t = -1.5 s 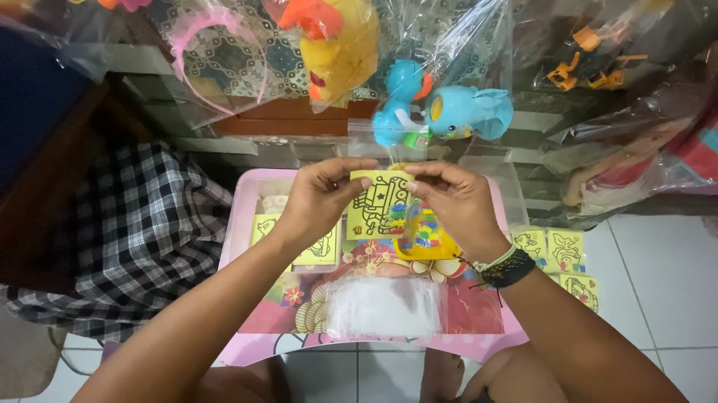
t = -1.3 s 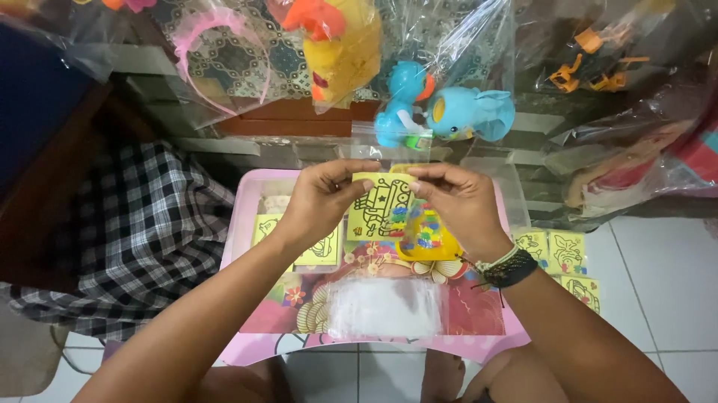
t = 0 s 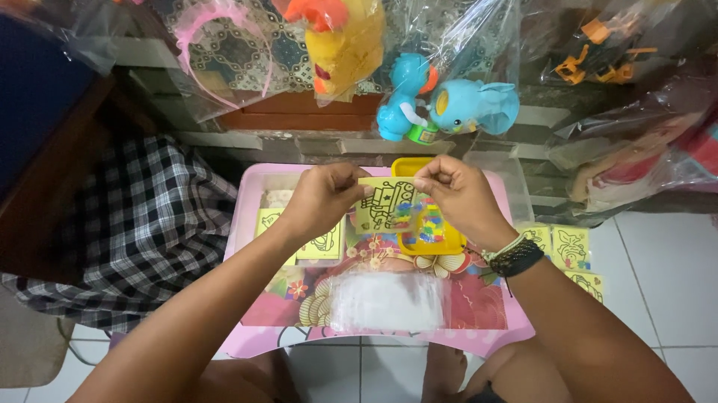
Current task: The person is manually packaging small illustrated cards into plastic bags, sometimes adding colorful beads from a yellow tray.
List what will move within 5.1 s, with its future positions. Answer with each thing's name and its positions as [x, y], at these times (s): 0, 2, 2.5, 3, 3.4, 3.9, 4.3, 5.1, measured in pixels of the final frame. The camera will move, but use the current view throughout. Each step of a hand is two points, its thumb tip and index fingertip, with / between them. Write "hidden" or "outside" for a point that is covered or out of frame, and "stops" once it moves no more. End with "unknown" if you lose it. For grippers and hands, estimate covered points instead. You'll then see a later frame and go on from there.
bagged yellow train card with beads: [387, 205] [537, 273] [534, 273] [528, 246] stops
clear plastic bag: hidden hidden hidden hidden hidden [353, 287] [371, 289] [383, 229]
right hand: [418, 184]/[415, 180] [546, 275]/[544, 272] [540, 274]/[540, 273] [551, 278]/[554, 273] [557, 223]/[558, 215] [366, 278]/[359, 255] [379, 268]/[373, 269] [383, 231]/[378, 227]

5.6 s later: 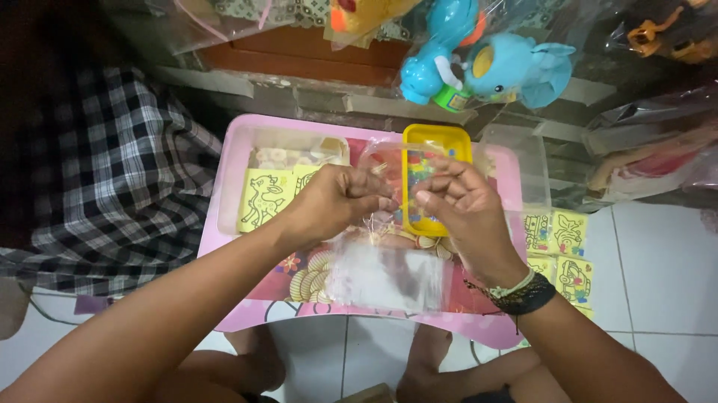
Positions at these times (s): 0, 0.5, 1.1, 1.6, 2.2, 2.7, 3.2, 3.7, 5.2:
yellow deer card: [265, 199] [265, 199] [265, 199] [265, 199] [265, 199] [268, 214] [297, 196] [457, 100] [418, 190]
clear plastic bag: [398, 182] [401, 192] [389, 214] [371, 195] [272, 118] [283, 116] [257, 93] [372, 162] [416, 170]
left hand: [383, 206]/[392, 196] [377, 214]/[381, 204] [373, 231]/[377, 220] [351, 202]/[362, 193] [265, 162]/[261, 148] [270, 150]/[265, 144] [263, 134]/[261, 123] [363, 185]/[367, 177] [399, 190]/[398, 186]
right hand: [418, 195]/[429, 165] [399, 222]/[406, 176] [391, 239]/[394, 223] [385, 210]/[397, 208] [308, 202]/[321, 172] [301, 203]/[311, 177] [353, 171]/[355, 158] [513, 115]/[530, 119] [454, 161]/[454, 147]

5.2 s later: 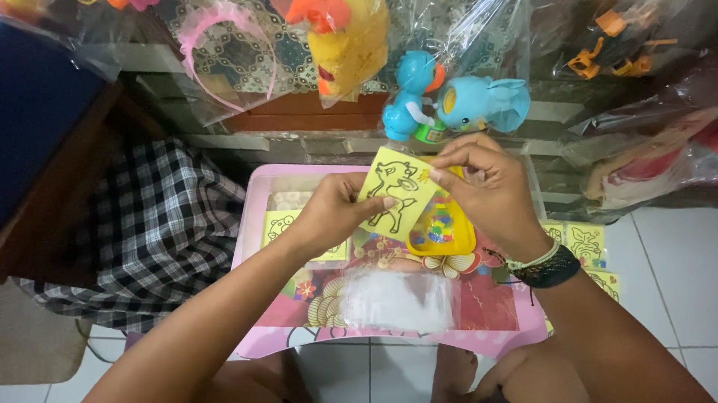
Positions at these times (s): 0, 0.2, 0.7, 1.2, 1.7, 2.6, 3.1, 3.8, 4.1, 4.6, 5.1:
yellow deer card: [395, 194] [384, 207] [383, 217] [363, 205] [348, 203] [361, 205] [368, 209] [364, 214] [361, 208] [331, 176] [295, 185]
clear plastic bag: [401, 185] [390, 195] [387, 205] [367, 194] [354, 189] [371, 190] [378, 192] [378, 195] [377, 184] [343, 153] [329, 158]
strip of colorful beads: hidden hidden hidden hidden [425, 199] [423, 201] [426, 159] [376, 221] [369, 208] [345, 177] [329, 188]
left hand: [390, 204]/[390, 202] [390, 200]/[389, 198] [378, 223]/[380, 214] [355, 216]/[356, 206] [343, 214]/[343, 205] [349, 213]/[352, 202] [355, 218]/[360, 204] [364, 223]/[368, 211] [363, 214]/[368, 201] [343, 184]/[338, 178] [323, 195]/[318, 188]
right hand: [431, 174]/[430, 163] [414, 193]/[412, 178] [417, 192]/[413, 188] [420, 170]/[422, 166] [429, 225]/[417, 207] [425, 205]/[425, 204] [434, 162]/[433, 157] [407, 170]/[400, 152] [430, 151]/[445, 124] [398, 192]/[396, 186] [375, 214]/[374, 210]

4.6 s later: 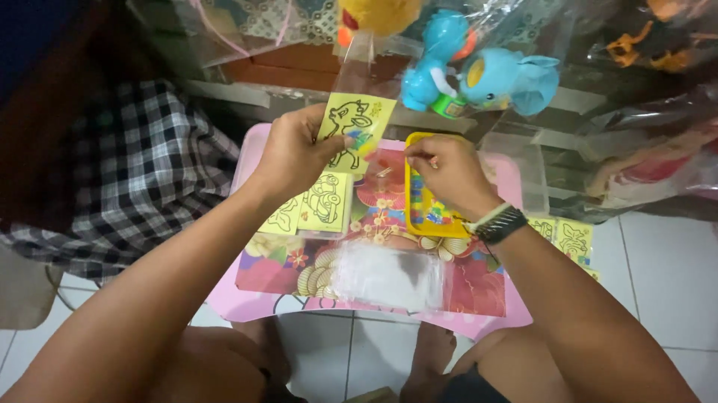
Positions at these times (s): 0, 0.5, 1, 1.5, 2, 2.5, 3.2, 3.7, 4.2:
yellow deer card: [352, 133] [336, 141] [337, 134] [355, 143] [385, 162] [392, 171] [393, 164] [399, 165] [406, 170]
clear plastic bag: [358, 112] [343, 116] [343, 111] [363, 123] [394, 151] [400, 161] [403, 142] [403, 150] [408, 152]
strip of colorful beads: [358, 140] [340, 149] [340, 146] [354, 155] [381, 172] [388, 189] [399, 178] [397, 189] [406, 198]
small wooden toothpick: hidden hidden [407, 153] [456, 115] [417, 146] hidden hidden hidden hidden
left hand: [354, 147]/[349, 139] [333, 157]/[328, 149] [330, 149]/[326, 140] [339, 157]/[337, 147] [364, 174]/[358, 163] [372, 189]/[370, 174] [385, 177]/[392, 160] [399, 149]/[398, 138] [383, 123]/[392, 124]
right hand: [410, 161]/[408, 155] [380, 184]/[378, 179] [409, 157]/[406, 159] [481, 121]/[476, 117] [442, 138]/[438, 139] [417, 164]/[413, 152] [440, 152]/[463, 74] [438, 127]/[434, 138] [442, 126]/[436, 141]

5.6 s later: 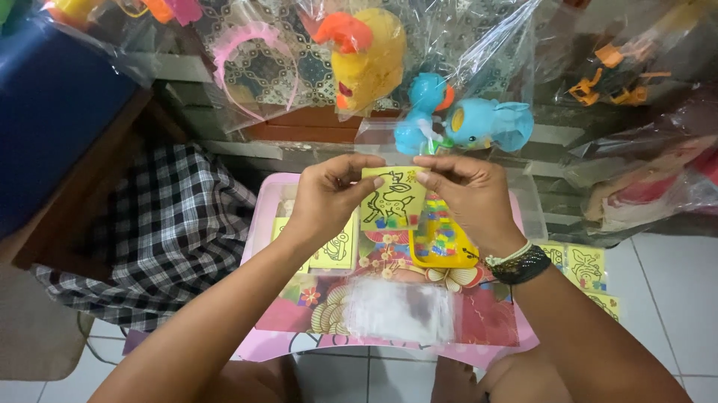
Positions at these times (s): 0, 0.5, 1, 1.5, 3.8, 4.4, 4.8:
yellow deer card: [393, 198] [389, 200] [385, 205] [391, 204] [489, 300] [490, 299] [508, 286]
clear plastic bag: [394, 182] [390, 193] [385, 204] [391, 204] [489, 300] [490, 299] [508, 286]
strip of colorful beads: [395, 222] [389, 221] [385, 223] [397, 232] [493, 317] [493, 318] hidden
left hand: [380, 182]/[381, 159] [376, 188]/[377, 168] [371, 191]/[370, 182] [364, 183]/[359, 174] unknown
right hand: [417, 177]/[418, 160] [419, 181]/[419, 169] [416, 188]/[416, 187] [415, 185]/[419, 181] [508, 296]/[506, 294] [508, 296]/[510, 298] [527, 300]/[521, 299]

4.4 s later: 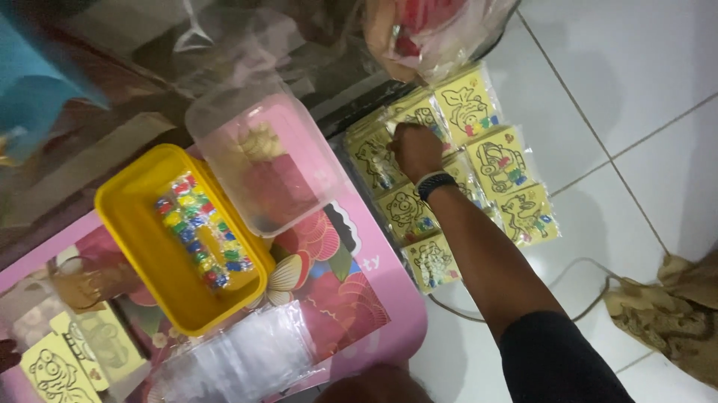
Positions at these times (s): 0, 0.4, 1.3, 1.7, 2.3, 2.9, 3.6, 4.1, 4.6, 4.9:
clear plastic bag: hidden hidden [210, 325] [207, 328] [178, 343] [186, 339] outside outside outside outside
right hand: [392, 143]/[396, 142] [398, 151]/[392, 154] [227, 331]/[183, 300] [204, 308]/[189, 302] [174, 316]/[163, 318] [181, 315]/[180, 315] [1, 322]/[19, 328] outside outside outside

